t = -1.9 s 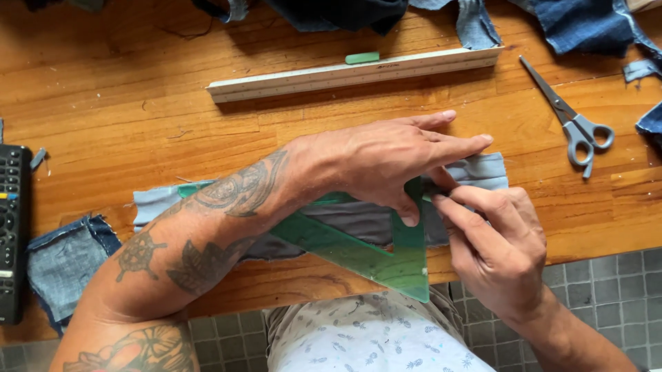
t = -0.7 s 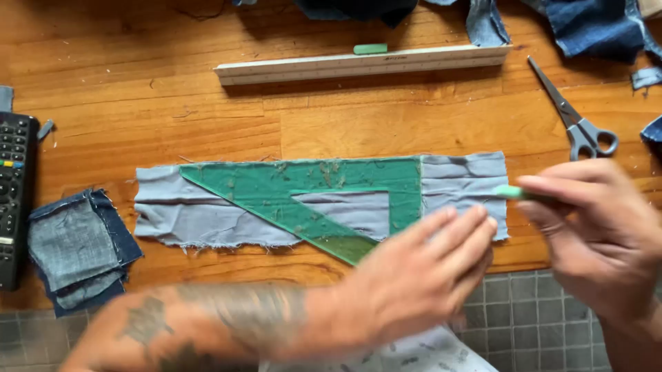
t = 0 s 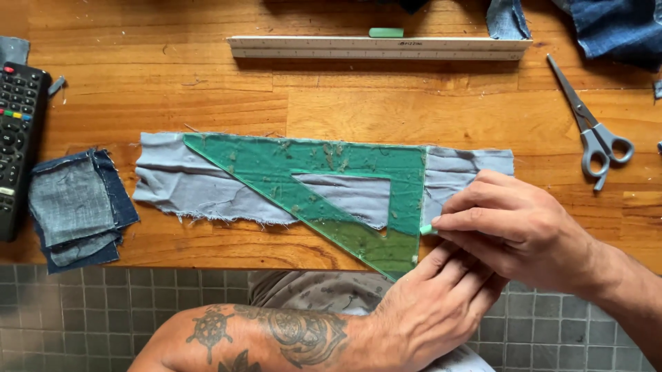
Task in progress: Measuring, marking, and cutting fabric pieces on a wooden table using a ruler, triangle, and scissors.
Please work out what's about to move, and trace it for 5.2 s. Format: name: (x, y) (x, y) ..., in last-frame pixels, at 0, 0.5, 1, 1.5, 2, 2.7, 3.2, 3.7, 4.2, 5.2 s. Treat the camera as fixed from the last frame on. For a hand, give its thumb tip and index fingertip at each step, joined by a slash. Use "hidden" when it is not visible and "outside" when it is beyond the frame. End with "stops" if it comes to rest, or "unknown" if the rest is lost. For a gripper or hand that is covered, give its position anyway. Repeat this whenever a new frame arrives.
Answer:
green transparent triangle ruler: (339, 184) (339, 184) (339, 184) (297, 194) (273, 187) (283, 181) (280, 176) (277, 173) (242, 170) (243, 177)
light green chalk stick: (428, 229) (430, 184) (463, 129) (464, 168) (461, 167) (379, 170) (373, 172) (368, 171) (360, 162) (344, 158)
left hand: (480, 302)/(505, 270) (492, 295)/(513, 269) (488, 294)/(505, 266) (322, 230)/(295, 160) (292, 221)/(270, 154) (294, 240)/(248, 163) (294, 237)/(249, 162) (295, 237)/(255, 160) (332, 222)/(330, 159) (363, 218)/(331, 157)
right hand: (446, 235)/(436, 225) (444, 190)/(439, 178) (471, 135)/(475, 128) (478, 173)/(477, 161) (476, 173)/(476, 163) (411, 192)/(357, 175) (395, 189)/(352, 174) (381, 183)/(344, 170) (390, 177)/(356, 148) (360, 172)/(352, 160)

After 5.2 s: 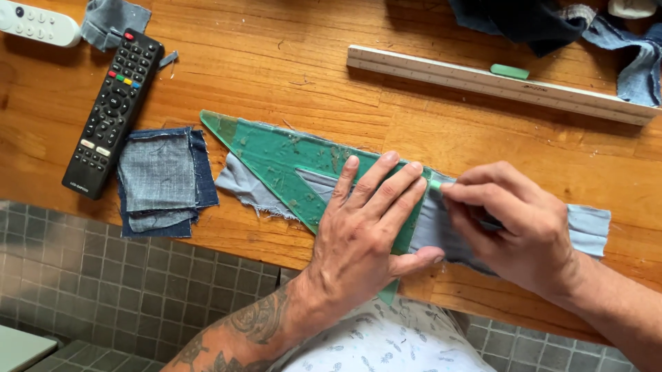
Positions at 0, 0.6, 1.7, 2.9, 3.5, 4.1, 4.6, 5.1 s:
green transparent triangle ruler: (326, 181) (328, 181) (328, 177) (325, 180) (315, 189) (287, 177) (288, 171) (289, 168)
light green chalk stick: (437, 185) (416, 246) (410, 249) (458, 191) (549, 225) (567, 222) (430, 195) (398, 166)
left hand: (443, 249)/(424, 182) (428, 265)/(423, 182) (425, 272)/(423, 178) (440, 262)/(422, 179) (370, 244)/(353, 166) (340, 227)/(342, 163) (340, 223)/(342, 165) (340, 221)/(341, 163)
right hand: (451, 203)/(446, 190) (430, 254)/(425, 246) (429, 254)/(417, 243) (478, 197)/(475, 189) (578, 231)/(571, 228) (595, 223)/(584, 218) (458, 201)/(446, 192) (418, 170)/(409, 163)

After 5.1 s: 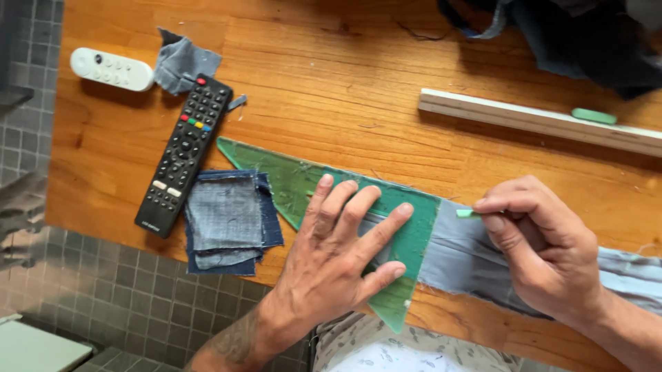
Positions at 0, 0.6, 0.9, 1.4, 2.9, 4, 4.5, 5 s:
green transparent triangle ruler: (352, 212) (350, 214) (347, 213) (334, 211) (335, 210) (378, 226) (333, 200) (326, 196)
light green chalk stick: (467, 213) (459, 216) (453, 218) (437, 244) (457, 176) (641, 272) (598, 269) (547, 265)
left hand: (404, 266)/(407, 209) (399, 266)/(403, 209) (398, 266)/(401, 209) (468, 282)/(403, 205) (464, 291)/(400, 203) (412, 276)/(400, 195) (345, 246)/(332, 165) (371, 281)/(368, 199)
right hand: (490, 218)/(479, 211) (480, 220)/(473, 213) (474, 223)/(466, 216) (458, 252)/(450, 241) (456, 193)/(475, 172) (658, 277)/(653, 267) unknown

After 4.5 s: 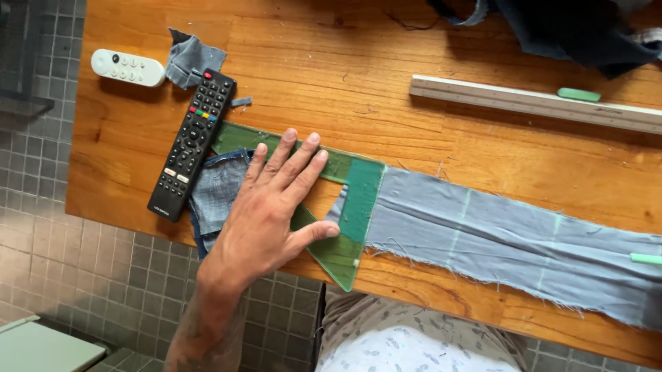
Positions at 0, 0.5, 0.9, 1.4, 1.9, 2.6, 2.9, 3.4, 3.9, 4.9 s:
green transparent triangle ruler: (326, 186) (319, 181) (320, 184) (322, 185) (330, 194) (462, 212) (438, 253) (426, 263) (427, 269) (411, 241)
light green chalk stick: (588, 253) (535, 247) (418, 201) (420, 207) (551, 218) outside (584, 239) (543, 245) (498, 251) (478, 233)
long light blue fabric strip: (517, 243) (517, 243) (517, 243) (517, 243) (517, 243) (554, 230) (537, 242) (530, 255) (544, 239) (544, 239)
left hand: (339, 230)/(325, 152) (362, 260)/(359, 183) (359, 261)/(357, 187) (358, 249)/(358, 179) (335, 168)/(353, 145) (448, 185)/(434, 177) (414, 244)/(389, 236) (401, 222)/(390, 239) (397, 234)/(392, 246) (368, 225)/(393, 189)

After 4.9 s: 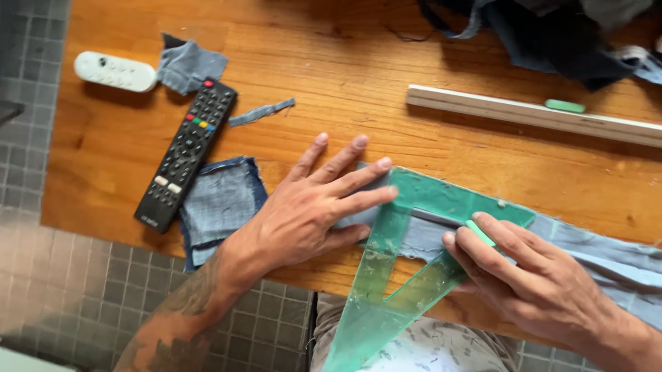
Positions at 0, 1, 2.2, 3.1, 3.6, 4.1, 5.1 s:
green transparent triangle ruler: (414, 243) (421, 246) (431, 253) (423, 250) stops
light green chalk stick: (480, 234) (547, 269) hidden hidden hidden hidden hidden
long light blue fabric strip: (538, 238) (542, 251) (526, 259) stops
left hand: (370, 228)/(395, 191) (369, 235)/(398, 205) (432, 263)/(471, 196) (447, 288)/(473, 246) (415, 260)/(409, 206) (407, 256)/(410, 208) (403, 252)/(405, 205)
right hand: (454, 288)/(449, 240) (496, 305)/(504, 273) (489, 293)/(491, 288) (542, 244)/(535, 216) (547, 240)/(542, 218) stops

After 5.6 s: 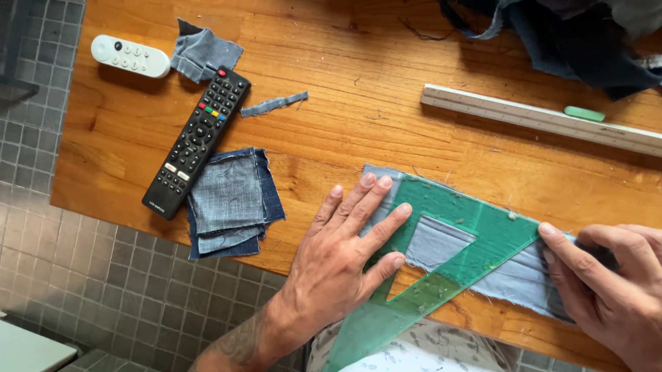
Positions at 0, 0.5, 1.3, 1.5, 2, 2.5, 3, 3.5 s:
green transparent triangle ruler: (426, 250) (425, 258) (438, 246) (450, 247) (444, 245) (443, 242) (413, 257) (417, 266)
light green chalk stick: hidden hidden (373, 215) (368, 227) (380, 201) (370, 170) (387, 220) (377, 226)
left hand: (403, 256)/(408, 209) (399, 258)/(408, 208) (462, 284)/(421, 222) (489, 315)/(422, 227) (488, 328)/(426, 220) (479, 318)/(427, 217) (415, 339)/(403, 231) (424, 349)/(403, 231)
right hand: (552, 247)/(548, 226) (606, 214)/(564, 191) (381, 212)/(350, 195) (372, 220)/(341, 208) (384, 197)/(357, 184) (378, 171)/(357, 146) (408, 227)/(396, 211) (397, 239)/(384, 222)

